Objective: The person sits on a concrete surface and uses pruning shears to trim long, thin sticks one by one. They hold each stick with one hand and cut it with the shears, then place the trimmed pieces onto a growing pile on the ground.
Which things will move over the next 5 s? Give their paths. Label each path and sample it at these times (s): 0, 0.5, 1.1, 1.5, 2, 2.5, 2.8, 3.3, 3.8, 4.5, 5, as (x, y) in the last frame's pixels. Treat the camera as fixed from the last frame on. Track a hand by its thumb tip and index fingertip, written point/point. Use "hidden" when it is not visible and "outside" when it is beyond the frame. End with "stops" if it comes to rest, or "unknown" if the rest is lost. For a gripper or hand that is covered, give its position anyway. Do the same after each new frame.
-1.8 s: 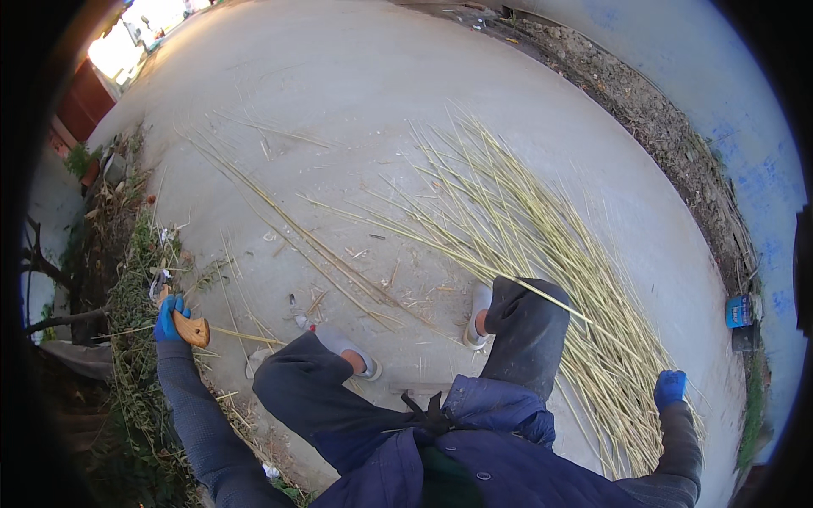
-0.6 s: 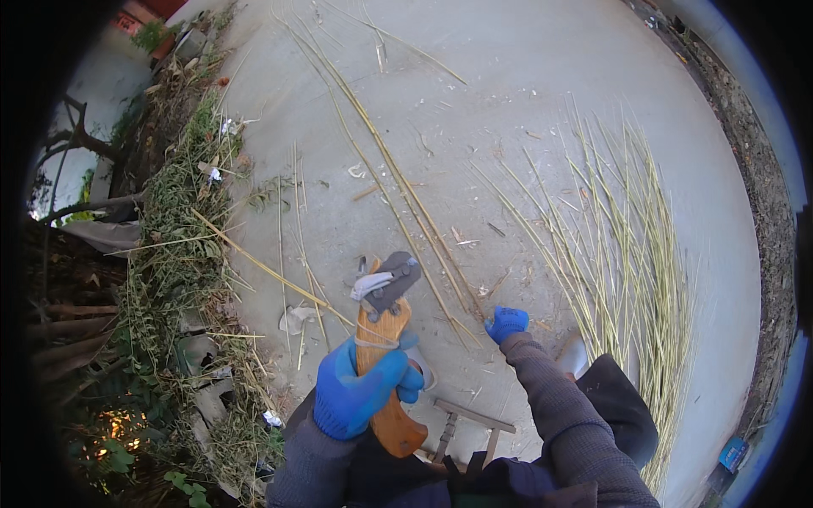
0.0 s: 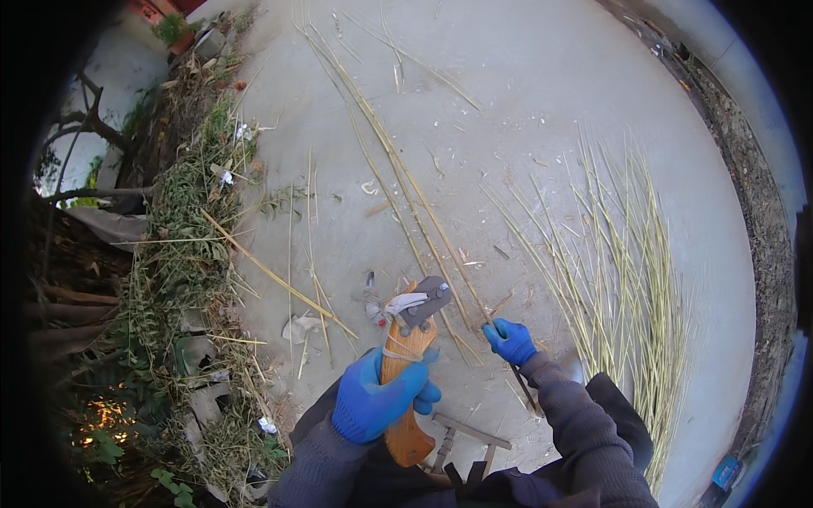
wooden-handled pruning shears: (406, 362) (413, 358) outside outside outside outside (512, 489) (513, 414) (513, 393) (451, 341) (506, 440)
long tan bamboo stick: (428, 211) (499, 194) (638, 157) (657, 177) (654, 221) (669, 205) (613, 191) (503, 240) (531, 293) (508, 348) (519, 285)
left hand: (419, 367)/(423, 358) (426, 347)/(430, 338) outside outside outside outside (525, 505)/(523, 480) (532, 417)/(534, 394) (535, 386)/(531, 357) (470, 337)/(470, 315) (521, 434)/(522, 417)
right hand: (486, 331)/(494, 337) (528, 372)/(519, 372) (689, 377)/(647, 353) (708, 407)/(675, 380) (634, 485)/(593, 475) (710, 444)/(673, 449) (590, 483)/(605, 445) (544, 497)/(551, 491) outside/(575, 492) outside (548, 485)/(548, 479)

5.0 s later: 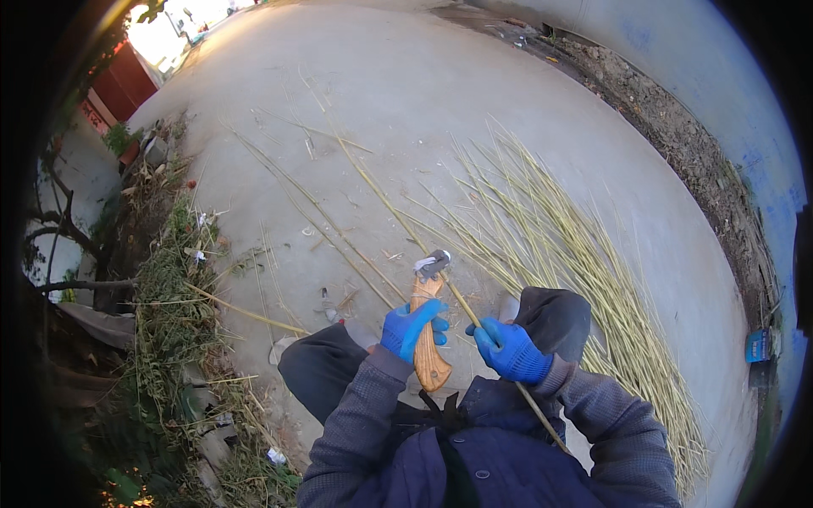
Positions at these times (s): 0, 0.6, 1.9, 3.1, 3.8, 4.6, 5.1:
wooden-handled pruning shears: (426, 317) (400, 299) (255, 260) (309, 280) (342, 276) (345, 288) (350, 284)
long tan bamboo stick: (419, 244) (417, 264) (397, 316) (600, 339) hidden hidden hidden
long yellowish bamboo stick: (325, 216) (325, 216) (325, 216) (325, 216) (325, 216) (318, 190) (265, 151)
left hand: (428, 301)/(432, 300) (405, 283)/(408, 282) (251, 246)/(253, 244) (323, 274)/(325, 276) (345, 260)/(354, 268) (349, 285)/(361, 293) (353, 272)/(366, 278)
right hand: (481, 342)/(483, 343) (502, 351)/(492, 336) (577, 436)/(580, 432) (604, 347)/(603, 350) (544, 251)/(548, 250) (408, 301)/(411, 297) (408, 253)/(402, 263)

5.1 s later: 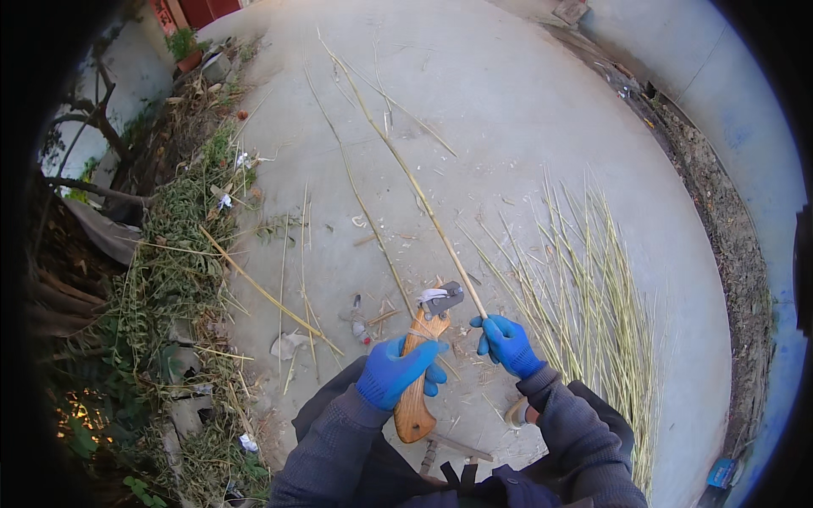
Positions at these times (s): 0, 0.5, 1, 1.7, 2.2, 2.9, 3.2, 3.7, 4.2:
wooden-handled pruning shears: (420, 356) (410, 354) (393, 455) (428, 492) outside (462, 411) (457, 403) (448, 346) (435, 340)
long yellowish bamboo stick: (413, 182) (485, 163) (540, 190) (521, 227) (549, 272) (483, 221) (461, 265) (481, 316) (480, 358)
left hand: (433, 347)/(440, 349) (421, 338)/(427, 335) (408, 458)/(414, 453) (442, 501)/(439, 489) outside (482, 409)/(482, 394) (461, 386)/(465, 375) (459, 334)/(461, 324) (444, 332)/(444, 324)
right hand: (487, 322)/(474, 326) (499, 425)/(487, 406) (523, 305)/(507, 303) (508, 356)/(505, 357) (552, 387)/(528, 380) (496, 433)/(491, 414) (496, 448)/(501, 439) outside/(559, 501) outside/(543, 507)

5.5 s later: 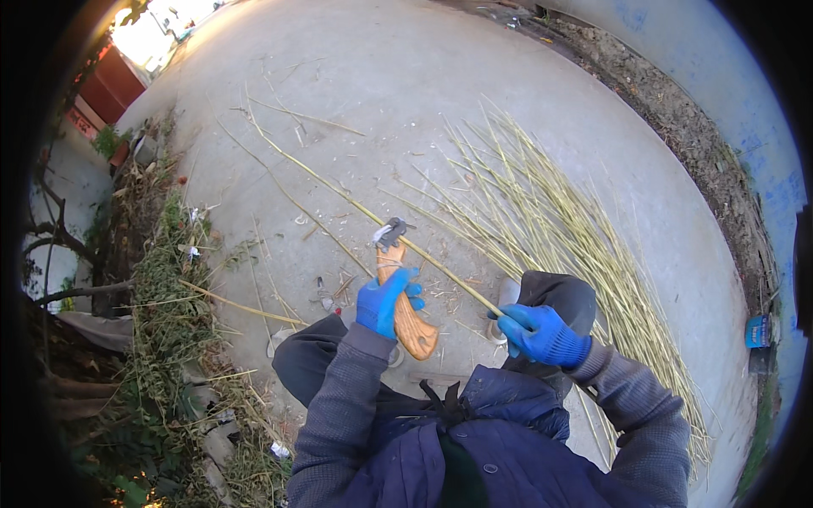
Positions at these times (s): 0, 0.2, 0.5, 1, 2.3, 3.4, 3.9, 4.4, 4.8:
wooden-handled pruning shears: (398, 287) (395, 300) (280, 256) (371, 281) (293, 274) (332, 273) (343, 276) (336, 271) (324, 270)
long yellowish bamboo stick: (426, 257) (416, 261) (413, 307) (434, 285) (577, 298) hidden hidden hidden hidden
long curved greenish stick: (299, 206) (299, 206) (299, 206) (299, 206) (299, 206) (325, 230) (311, 180) (380, 148) (480, 127)
left hand: (401, 273)/(406, 271) (392, 284)/(396, 283) (282, 243)/(284, 239) (370, 266)/(373, 261) (296, 264)/(300, 261) (338, 268)/(354, 273) (347, 263)/(360, 265) (339, 253)/(350, 255) (326, 251)/(337, 253)
right hand: (507, 334)/(506, 332) (500, 343)/(500, 341) (585, 415)/(582, 405) (548, 374)/(547, 367) (640, 377)/(641, 375) (407, 312)/(412, 310) (395, 250)/(393, 258) (425, 286)/(421, 277) (454, 138)/(446, 144)

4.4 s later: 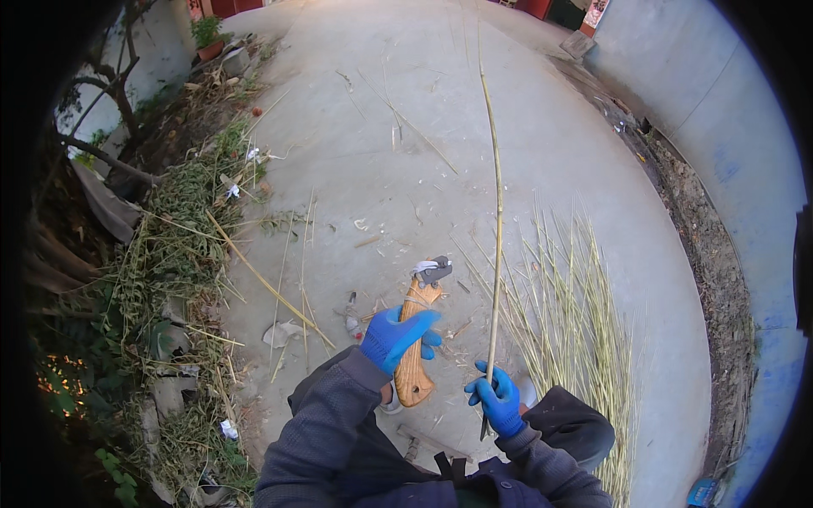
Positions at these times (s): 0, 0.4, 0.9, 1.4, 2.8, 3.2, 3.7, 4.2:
long curved greenish stick: (499, 216) (592, 247) (635, 251) (571, 247) (586, 250) (717, 309) (720, 320) (667, 346)
left hand: (430, 315)/(433, 316) (418, 306)/(423, 309) (418, 306)/(423, 306) (420, 307)/(425, 308) (435, 318)/(439, 316) (427, 316)/(432, 318) (415, 312)/(421, 317) (406, 308)/(415, 313)
right hand: (484, 374)/(479, 362) (579, 254)/(566, 252) (629, 256)/(622, 264) (593, 298)/(593, 290) (652, 425)/(646, 418) (689, 362)/(680, 354) (700, 318)/(695, 301) (737, 316)/(736, 304)

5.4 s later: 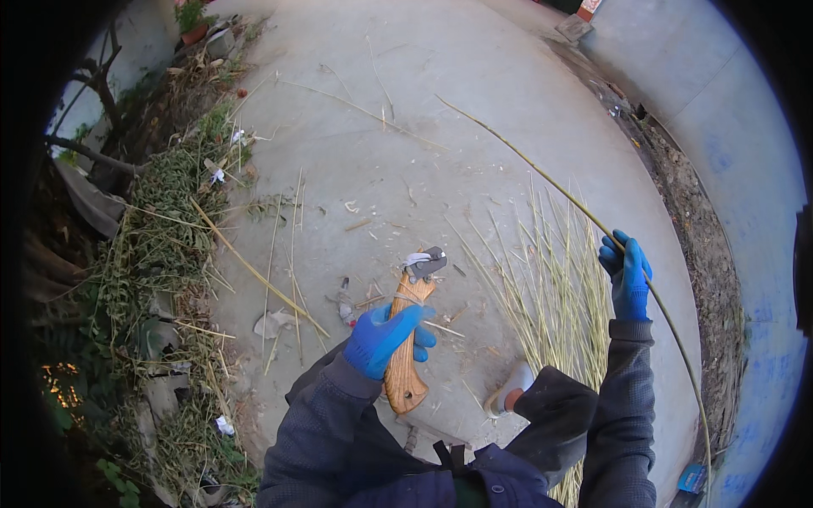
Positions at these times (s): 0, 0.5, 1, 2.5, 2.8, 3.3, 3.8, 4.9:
wooden-handled pruning shears: (406, 326) (390, 314) (398, 323) (399, 321) (389, 310) (397, 324) stops
long curved greenish stick: (610, 236) (512, 168) (537, 212) (562, 161) (506, 168) (532, 201) (489, 172) (536, 225)
thin pale stick: (365, 112) (365, 112) (322, 159) (318, 173) stops
short thin greenish twig: (380, 80) (380, 80) (380, 80) (380, 80) (380, 80) (286, 139) (274, 157) (263, 150)
left hand: (416, 310)/(425, 311) (399, 316)/(411, 321) (404, 317)/(418, 321) (404, 316)/(418, 321) (395, 315)/(408, 321) (404, 319)/(420, 324) (398, 313)/(414, 316) (404, 307)/(421, 306)
right hand: (633, 243)/(616, 234) (487, 140)/(479, 139) (644, 226)/(631, 228) (571, 160)/(561, 156) (492, 151)/(485, 148) (633, 229)/(620, 229) (502, 168)/(490, 168) (638, 244)/(623, 246)

